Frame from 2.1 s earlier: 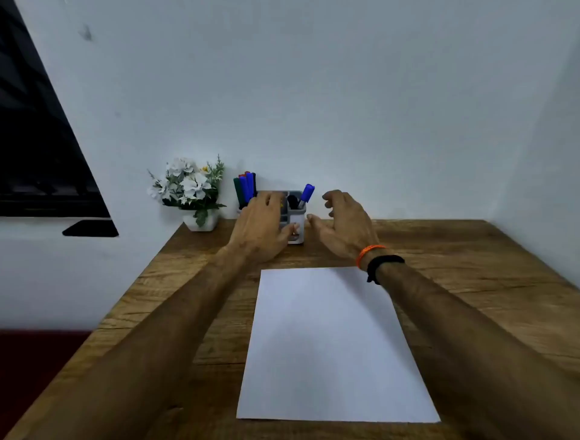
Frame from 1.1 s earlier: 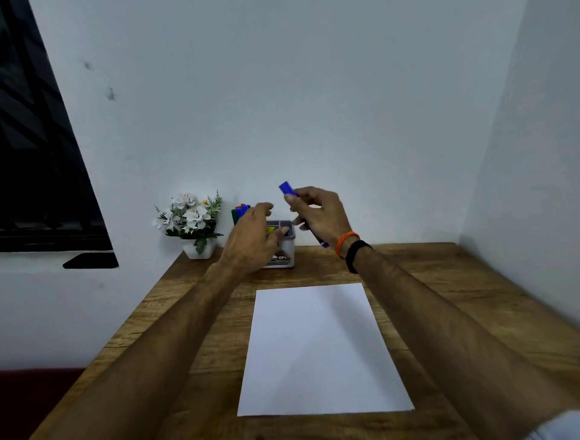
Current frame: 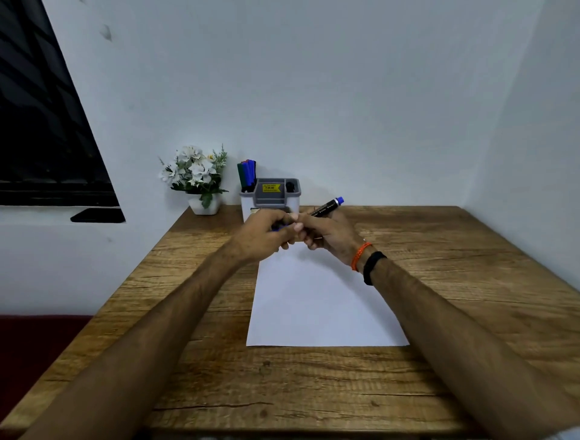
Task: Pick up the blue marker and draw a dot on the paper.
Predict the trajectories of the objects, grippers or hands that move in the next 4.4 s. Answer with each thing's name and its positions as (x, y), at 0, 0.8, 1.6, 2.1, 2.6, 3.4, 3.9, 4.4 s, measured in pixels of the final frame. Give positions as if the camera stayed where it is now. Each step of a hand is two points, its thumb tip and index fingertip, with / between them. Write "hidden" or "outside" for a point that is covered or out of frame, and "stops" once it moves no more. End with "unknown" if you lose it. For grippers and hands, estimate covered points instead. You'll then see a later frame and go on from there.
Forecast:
blue marker: (314, 214) (320, 221) (315, 251) (319, 238) (294, 269) (289, 279) stops
white sheet of paper: (321, 292) (321, 292) (340, 290) (340, 294) (333, 298) stops
blue marker cap: (276, 227) (278, 241) (263, 254) (253, 262) (248, 264) stops
left hand: (301, 224)/(299, 233) (306, 236)/(309, 240) (294, 268)/(274, 267) (280, 287)/(283, 272) (260, 283)/(270, 281) (270, 287)/(279, 277) stops
right hand: (292, 214)/(299, 229) (297, 225)/(312, 231) (287, 268)/(291, 244) (294, 227)/(287, 239) (265, 284)/(258, 284) (264, 295)/(261, 296) stops

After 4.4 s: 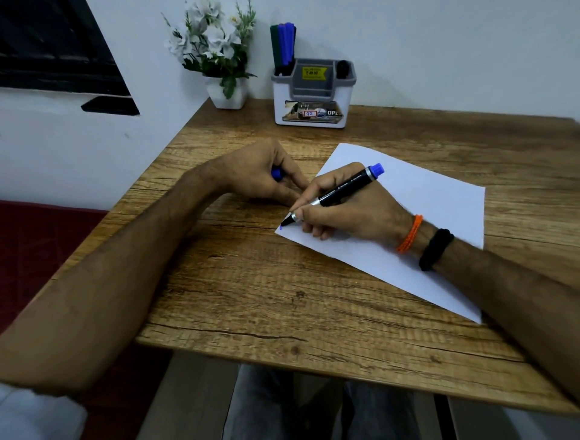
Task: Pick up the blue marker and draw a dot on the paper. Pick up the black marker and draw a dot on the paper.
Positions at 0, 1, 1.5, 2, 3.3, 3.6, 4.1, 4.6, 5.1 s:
blue marker: (333, 195) (336, 197) (347, 180) (376, 138) (339, 148) (339, 147) (318, 45) outside (333, 35)
blue marker cap: (276, 172) (277, 172) (277, 173) (289, 144) (292, 140) (293, 137) outside outside (333, 28)
left hand: (301, 203)/(317, 193) (302, 204)/(316, 192) (307, 207)/(317, 197) (295, 156)/(302, 145) (308, 124)/(320, 143) (309, 127)/(321, 136) (324, 8)/outside outside (336, 40)/(328, 21)
right hand: (299, 211)/(294, 212) (300, 214)/(295, 213) (304, 193)/(300, 190) (360, 125)/(339, 132) (339, 141)/(339, 150) (337, 142)/(341, 149) (338, 78)/(348, 81) (340, 87)/(351, 62) (334, 88)/(349, 63)

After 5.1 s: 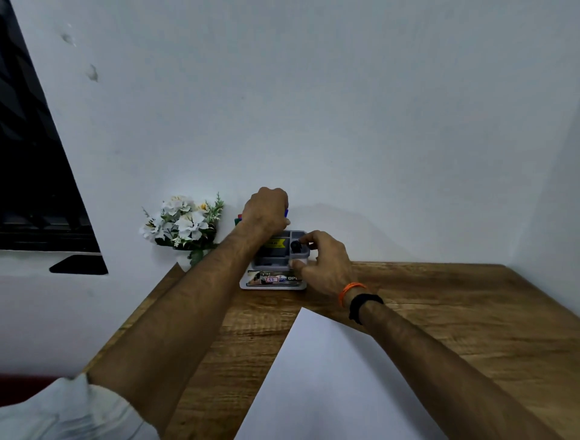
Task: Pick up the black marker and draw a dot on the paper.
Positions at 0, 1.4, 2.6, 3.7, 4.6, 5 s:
black marker with white barrel: (296, 247) (298, 262) (311, 353) (295, 380) (289, 391) (288, 391)
black marker cap: (296, 247) (257, 259) (258, 374) (224, 382) (222, 373) (222, 375)
left hand: (290, 221)/(282, 207) (244, 261)/(249, 251) (292, 366)/(302, 380) (263, 404)/(271, 400) (243, 416)/(274, 374) (243, 413)/(273, 373)
right hand: (291, 260)/(302, 238) (290, 250)/(277, 262) (282, 358)/(299, 364) (254, 399)/(250, 393) (258, 416)/(250, 419) (256, 417)/(250, 418)

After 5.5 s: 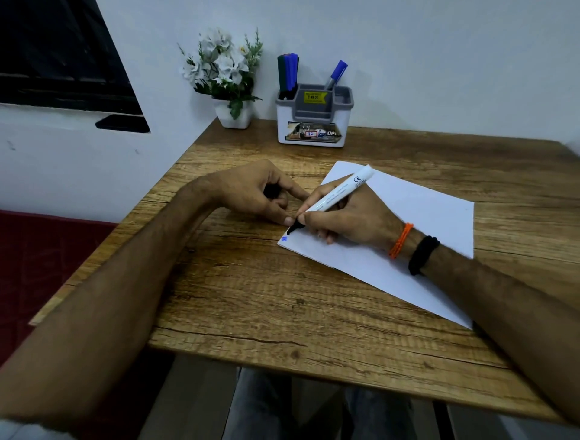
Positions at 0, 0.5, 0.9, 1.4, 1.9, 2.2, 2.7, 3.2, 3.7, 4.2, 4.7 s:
black marker with white barrel: (331, 200) (331, 199) (335, 193) (358, 164) (361, 154) (344, 160) (335, 165) (334, 171) (336, 157) (334, 170) (314, 139)
black marker cap: (272, 191) (271, 190) (271, 190) (276, 171) (290, 157) (297, 160) (294, 161) (296, 166) (295, 151) (296, 165) (287, 118)
left hand: (290, 220)/(315, 198) (290, 220)/(312, 197) (290, 221)/(314, 200) (294, 182)/(300, 165) (296, 169)/(301, 153) (302, 168)/(309, 155) (297, 137)/(313, 156) (301, 142)/(318, 161) (290, 127)/(308, 134) (295, 139)/(297, 178) (298, 117)/(292, 112)
right hand: (303, 217)/(299, 217) (302, 217)/(299, 217) (306, 210)/(301, 211) (338, 159)/(317, 168) (343, 151)/(334, 152) (353, 149)/(328, 150) (335, 160)/(327, 162) (332, 166)/(330, 167) (339, 154)/(333, 153) (333, 172)/(330, 168) (321, 157)/(327, 150)

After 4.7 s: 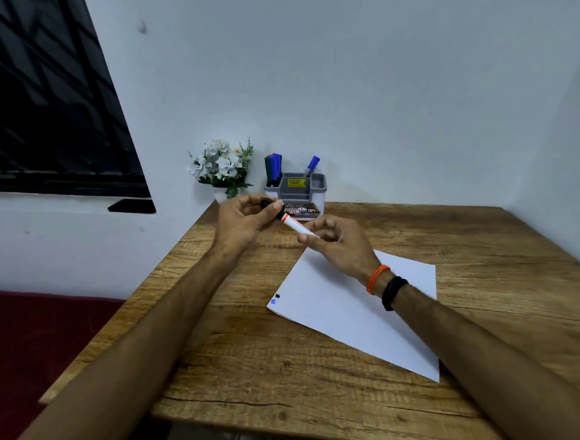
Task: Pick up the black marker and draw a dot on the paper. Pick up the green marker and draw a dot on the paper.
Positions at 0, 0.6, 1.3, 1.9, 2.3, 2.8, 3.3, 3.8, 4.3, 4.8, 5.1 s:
black marker with white barrel: (293, 222) (296, 151) (292, 170) (306, 171) stops
green marker: (268, 170) (268, 170) (268, 170) (268, 170) (270, 168) (270, 168) (268, 108) (316, 196) (336, 230) (331, 242) (329, 242)
black marker cap: (271, 208) (290, 125) (301, 151) (308, 169) stops
green marker cap: (267, 165) hidden hidden hidden (270, 158) (270, 160) (258, 80) (283, 196) (302, 237) (297, 251) (290, 252)
left hand: (279, 206)/(275, 202) (305, 119)/(293, 115) (305, 156)/(293, 150) (274, 152)/(266, 147) (274, 160)/(266, 153) (274, 167)/(263, 161) (263, 83)/(253, 81) (288, 193)/(289, 193) (323, 238)/(320, 241) (322, 248)/(325, 253) (320, 253)/(324, 250)
right hand: (299, 235)/(304, 229) (311, 181)/(317, 174) (312, 190)/(316, 186) (313, 193)/(317, 186) (311, 196)/(317, 185) (309, 198)/(316, 185) (305, 196)/(317, 179) (313, 189)/(308, 196) (317, 224)/(327, 236) (313, 239)/(325, 248) (310, 239)/(321, 246)

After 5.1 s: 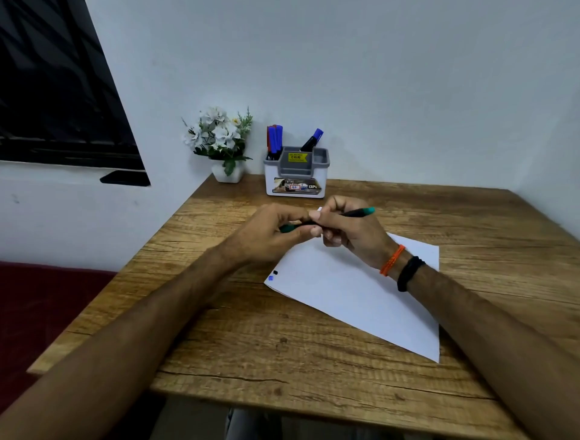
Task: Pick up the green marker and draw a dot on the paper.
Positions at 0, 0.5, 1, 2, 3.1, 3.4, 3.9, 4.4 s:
green marker: (331, 219) (327, 231) (322, 236) (319, 239) (320, 237) (327, 232) (341, 210) (319, 218)
green marker cap: (289, 228) (269, 234) (269, 235) (268, 235) (269, 235) (269, 235) (271, 215) (278, 219)
left hand: (321, 229)/(325, 227) (292, 248)/(301, 238) (294, 252)/(301, 238) (294, 252)/(300, 239) (294, 251)/(300, 239) (293, 251)/(299, 239) (281, 220)/(282, 212) (288, 225)/(295, 219)
right hand: (311, 215)/(322, 223) (296, 238)/(290, 241) (293, 254)/(289, 256) (292, 257)/(287, 259) (293, 256)/(289, 258) (296, 248)/(292, 250) (322, 207)/(311, 209) (320, 208)/(304, 211)

